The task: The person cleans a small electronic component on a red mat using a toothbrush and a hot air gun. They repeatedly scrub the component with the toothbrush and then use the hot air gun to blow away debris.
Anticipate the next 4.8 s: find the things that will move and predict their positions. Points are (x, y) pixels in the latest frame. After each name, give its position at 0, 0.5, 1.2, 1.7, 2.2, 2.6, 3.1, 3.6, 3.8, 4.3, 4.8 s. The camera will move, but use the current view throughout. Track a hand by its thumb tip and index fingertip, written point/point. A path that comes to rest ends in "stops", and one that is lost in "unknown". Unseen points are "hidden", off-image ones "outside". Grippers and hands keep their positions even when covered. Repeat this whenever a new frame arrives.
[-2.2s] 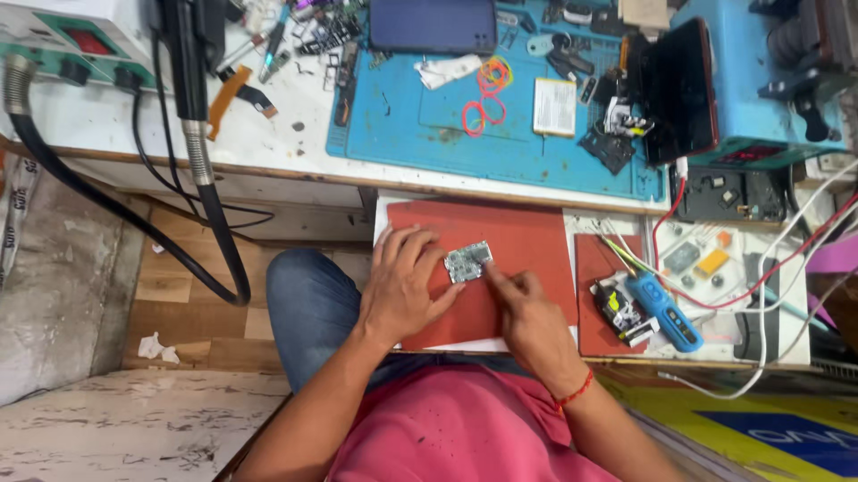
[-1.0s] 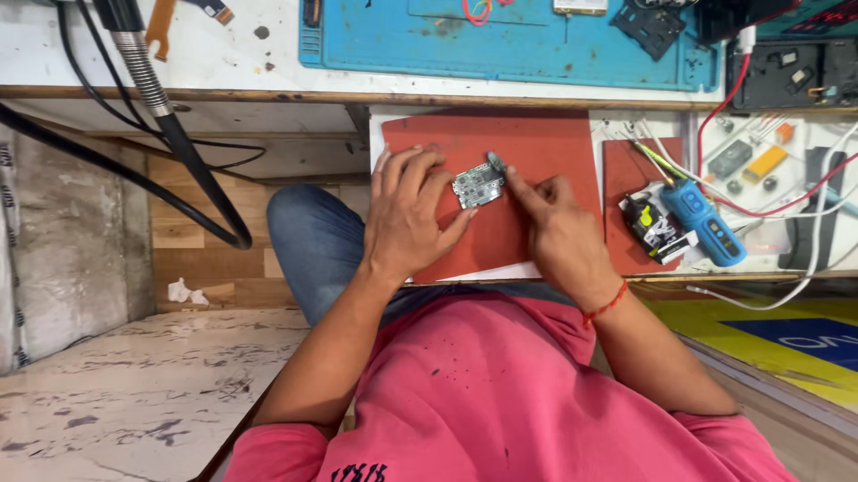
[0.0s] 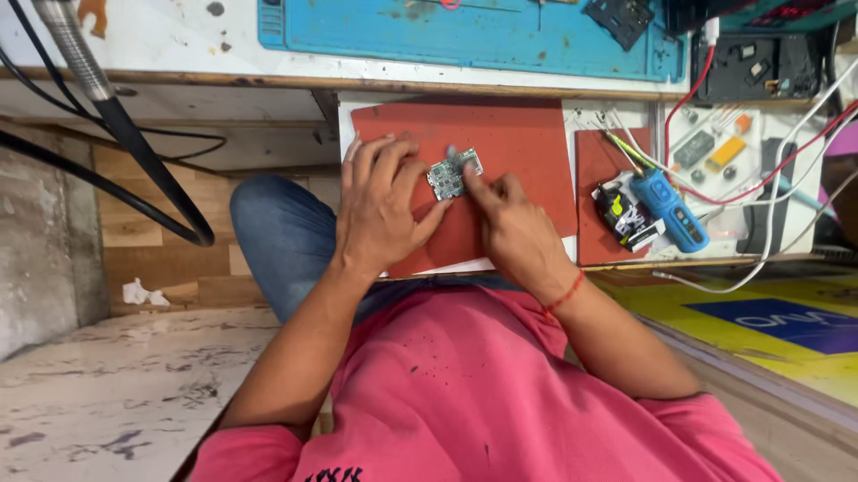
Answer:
purple and teal toothbrush: (469, 175) (487, 175) (487, 172) (479, 185) (480, 183) (484, 175) (509, 154) (443, 224) (438, 224) (454, 215) (453, 211)
small green circuit board: (453, 174) (459, 179) (459, 179) (457, 179) (456, 177) (454, 181) (454, 192) (437, 187) (433, 183) (436, 181) (443, 191)
left hand: (446, 208)/(425, 173) (447, 210)/(426, 173) (449, 207)/(429, 176) (448, 207)/(426, 171) (446, 209)/(424, 172) (450, 213)/(423, 177) (448, 218)/(420, 187) (440, 222)/(408, 184) (436, 216)/(402, 181) (434, 220)/(402, 179) (442, 224)/(411, 184)
right hand: (493, 221)/(472, 181) (529, 199)/(486, 173) (530, 182)/(481, 169) (512, 219)/(473, 178) (504, 216)/(470, 175) (502, 210)/(477, 175) (517, 185)/(496, 143) (460, 244)/(446, 213) (456, 252)/(440, 214) (466, 246)/(453, 204) (474, 246)/(455, 211)

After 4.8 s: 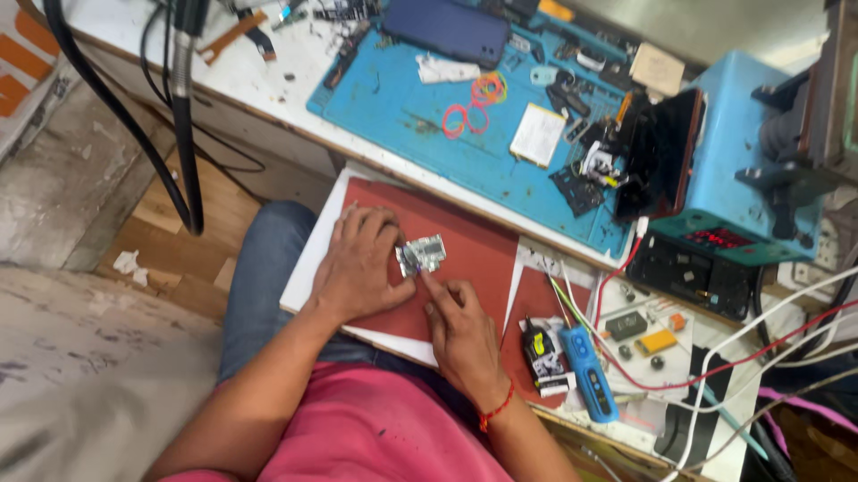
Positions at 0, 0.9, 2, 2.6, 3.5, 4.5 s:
purple and teal toothbrush: (422, 273) (450, 246) (441, 240) (419, 255) (439, 234) (418, 258)
small green circuit board: (421, 254) (418, 233) stops
left hand: (411, 281)/(397, 238) (406, 260)/(395, 222) stops
right hand: (429, 309)/(424, 274) (456, 291)/(436, 253) (456, 278)/(437, 236) (446, 285)/(424, 242) (450, 277)/(431, 239) (446, 278)/(423, 241)

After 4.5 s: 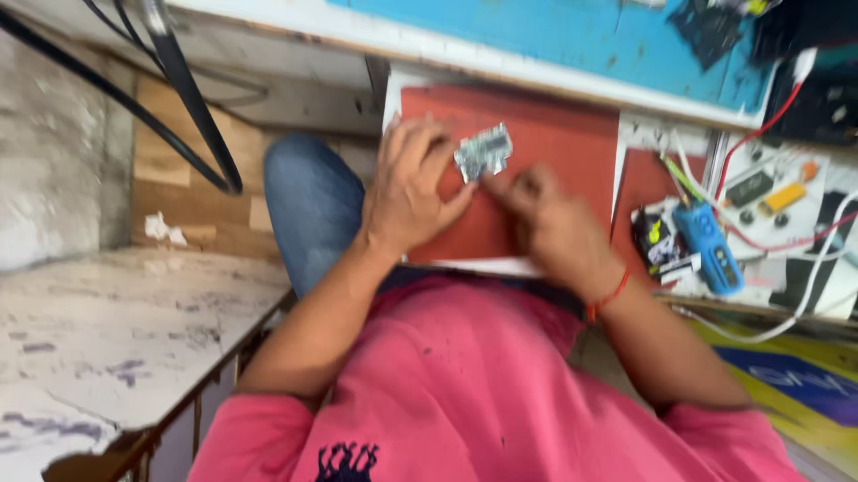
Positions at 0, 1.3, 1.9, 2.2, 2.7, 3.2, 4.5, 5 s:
purple and teal toothbrush: (488, 182) (508, 153) (501, 166) (482, 175) (487, 171) (492, 168) (478, 176) (486, 175)
left hand: (468, 186)/(454, 142) (470, 183)/(452, 125) (470, 179)/(456, 140) (471, 177)/(459, 132) (473, 188)/(462, 131) (469, 187)/(451, 139) (473, 190)/(467, 123) (479, 185)/(457, 137)
right hand: (525, 197)/(491, 161) (532, 192)/(505, 152) (521, 198)/(495, 157) (523, 203)/(493, 162) (523, 205)/(491, 162) (525, 203)/(492, 155) (499, 211)/(477, 170) (519, 199)/(493, 161)

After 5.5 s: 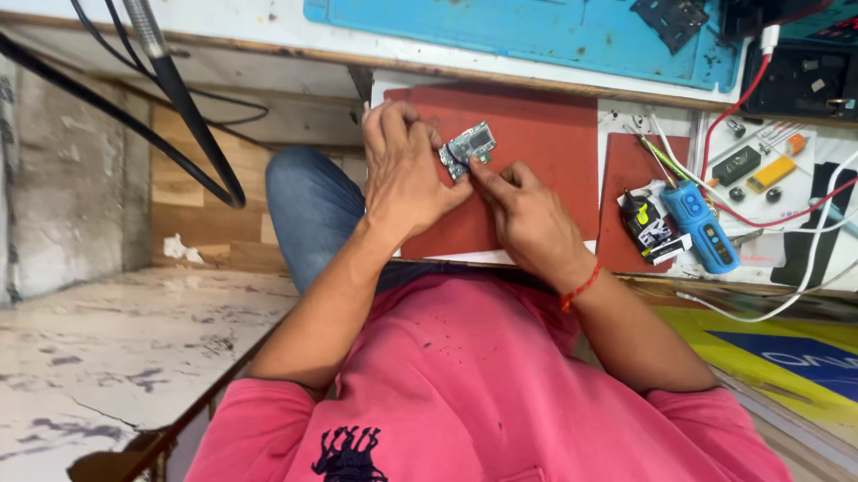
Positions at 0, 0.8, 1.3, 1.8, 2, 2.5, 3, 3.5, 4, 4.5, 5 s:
purple and teal toothbrush: (472, 163) (506, 139) (488, 160) (458, 160) (459, 149) (469, 156) (551, 150) stops
black hot air gun with hose: hidden hidden hidden hidden hidden hidden outside outside (467, 157) (357, 197) (371, 182)
left hand: (460, 176)/(429, 138) (462, 181)/(433, 142) (460, 179)/(430, 141) (456, 177)/(430, 140) (455, 178)/(430, 141) (449, 178)/(433, 142) (235, 28)/outside outside (439, 253)/(417, 248) (369, 179)/(392, 166) (381, 166)/(391, 148)
right hand: (501, 186)/(481, 152) (509, 186)/(483, 149) (500, 188)/(477, 154) (501, 183)/(466, 144) (506, 186)/(469, 149) (508, 193)/(482, 156) (553, 184)/(569, 142) (520, 202)/(535, 159) (494, 166)/(498, 130) (553, 174)/(510, 115) (531, 143)/(513, 109)

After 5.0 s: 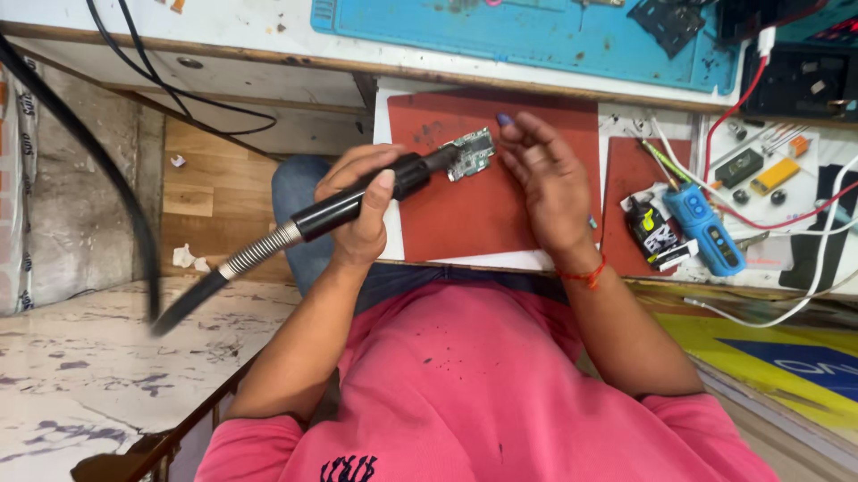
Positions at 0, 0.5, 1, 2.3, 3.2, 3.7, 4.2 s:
small green circuit board: (469, 154) (467, 178) (468, 163) (465, 160) (460, 161) (451, 160) (448, 154)
black hot air gun with hose: (375, 190) (371, 208) (385, 209) (385, 199) (365, 190) (368, 202) (380, 208)
left hand: (385, 174)/(395, 156) (388, 174)/(385, 173) (409, 200)/(407, 179) (403, 190)/(398, 174) (392, 186)/(383, 167) (391, 193)/(384, 178) (392, 195)/(382, 180)
right hand: (534, 150)/(517, 115) (493, 187)/(480, 133) (497, 189)/(489, 137) (494, 169)/(481, 138) (488, 164)/(477, 129) (480, 170)/(473, 136) (479, 165)/(471, 132)

